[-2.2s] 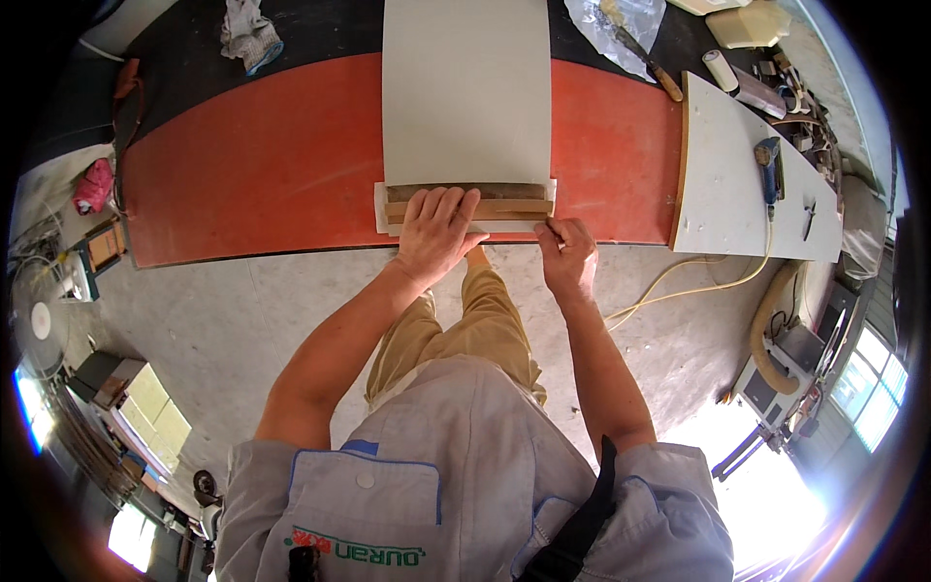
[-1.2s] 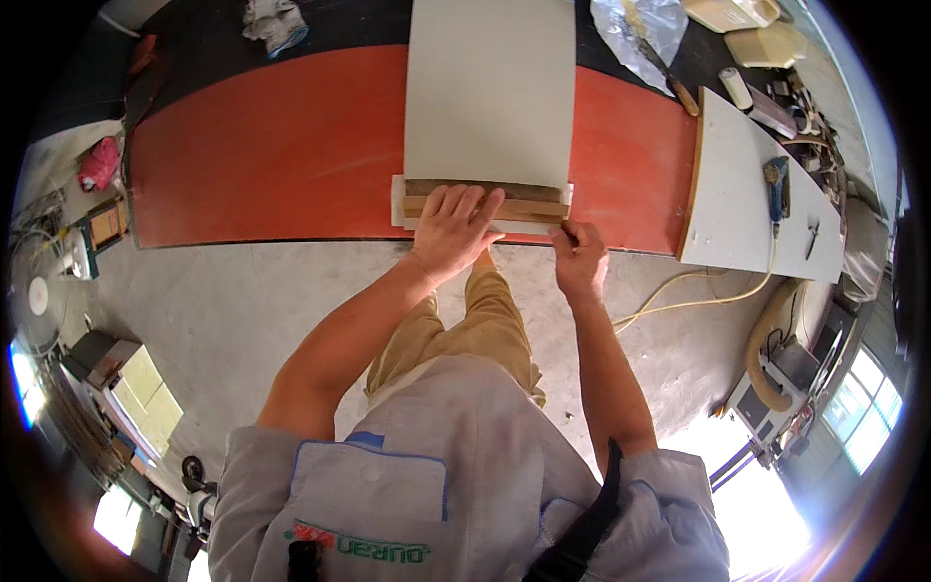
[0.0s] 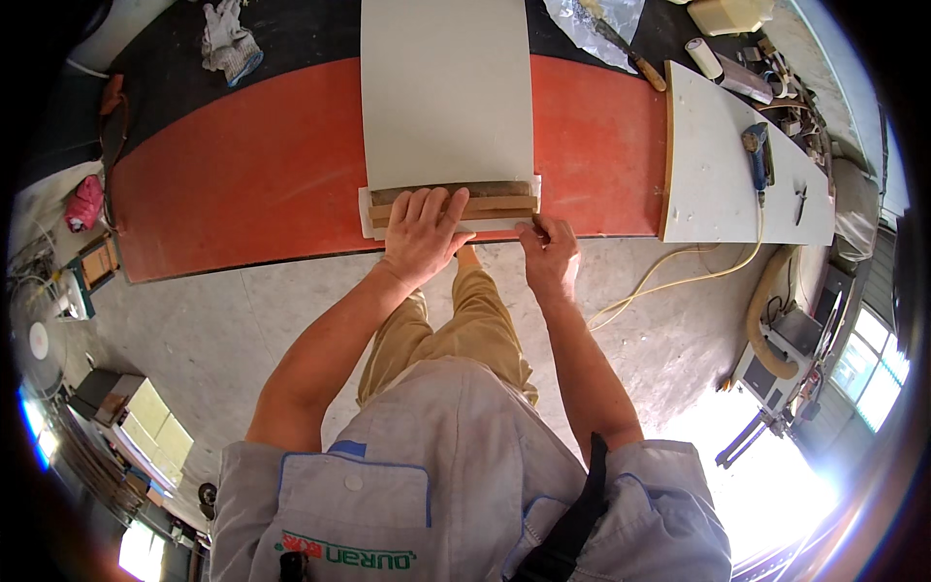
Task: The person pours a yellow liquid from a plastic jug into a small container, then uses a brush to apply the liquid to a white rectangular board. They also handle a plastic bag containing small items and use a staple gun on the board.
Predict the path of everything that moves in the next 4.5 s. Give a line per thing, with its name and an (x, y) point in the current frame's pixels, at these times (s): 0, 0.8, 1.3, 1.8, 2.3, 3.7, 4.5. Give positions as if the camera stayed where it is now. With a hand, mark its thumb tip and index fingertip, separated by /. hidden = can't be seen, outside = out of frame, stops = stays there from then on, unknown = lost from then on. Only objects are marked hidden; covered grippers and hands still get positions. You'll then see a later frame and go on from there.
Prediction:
blue pneumatic staple gun: (758, 153) (758, 153) (757, 154) (745, 181) (544, 237) (552, 231) (474, 261)
left hand: (469, 236)/(465, 192) (455, 233)/(453, 193) (451, 240)/(434, 201) (477, 233)/(472, 190) (475, 235)/(470, 191) (477, 233)/(473, 192) (390, 242)/(382, 200)
right hand: (523, 227)/(533, 221) (558, 238)/(565, 233) (748, 189)/(761, 169) (735, 206)/(736, 203) (587, 254)/(572, 222) (596, 244)/(583, 220) (529, 281)/(522, 247)

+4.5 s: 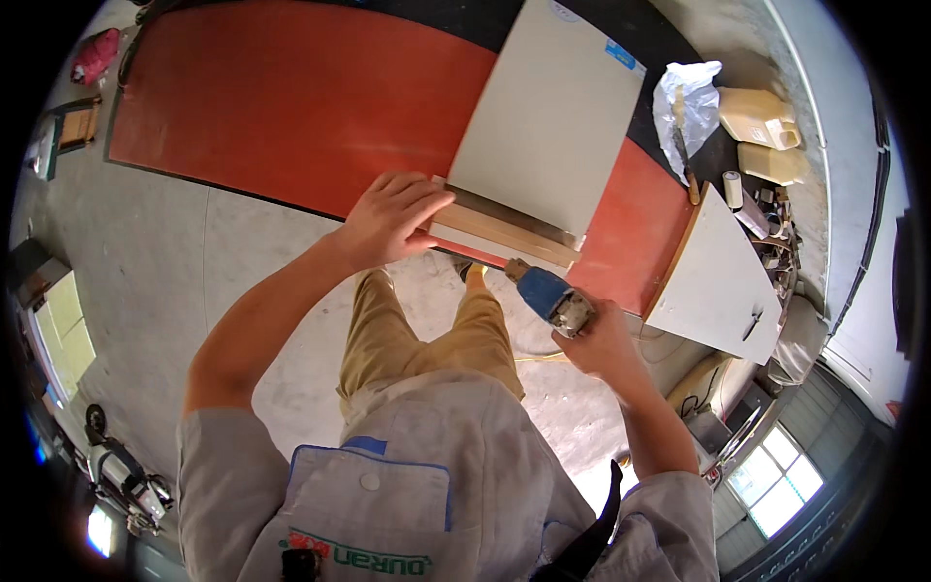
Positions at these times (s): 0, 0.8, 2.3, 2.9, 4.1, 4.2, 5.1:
blue pneumatic staple gun: (551, 297) (456, 244) (538, 287) (543, 275) (542, 278) (550, 291) (698, 278)
left hand: (430, 241)/(450, 198) (439, 245)/(464, 207) (457, 247)/(480, 208) (496, 262)/(513, 227) (491, 259)/(512, 227) (491, 252)/(515, 223) (404, 195)/(389, 148)
right hand: (556, 325)/(557, 293) (507, 281)/(500, 250) (558, 312)/(556, 289) (562, 300)/(561, 281) (563, 304)/(561, 284) (568, 309)/(566, 287) (557, 243)/(603, 208)

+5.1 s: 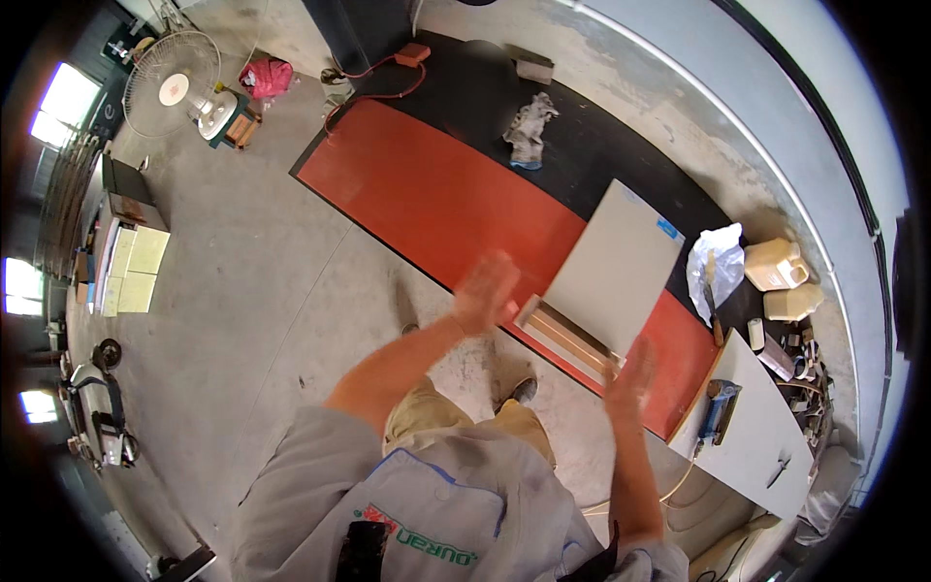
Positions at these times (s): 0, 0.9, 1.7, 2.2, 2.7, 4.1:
left hand: (512, 304)/(512, 270) (464, 282)/(463, 242) (335, 161)/(326, 136) outside outside outside
right hand: (607, 361)/(643, 338) (496, 351)/(520, 326) (477, 287)/(501, 272) (451, 240)/(473, 234) (372, 318)/(392, 329) (278, 87)/(302, 75)

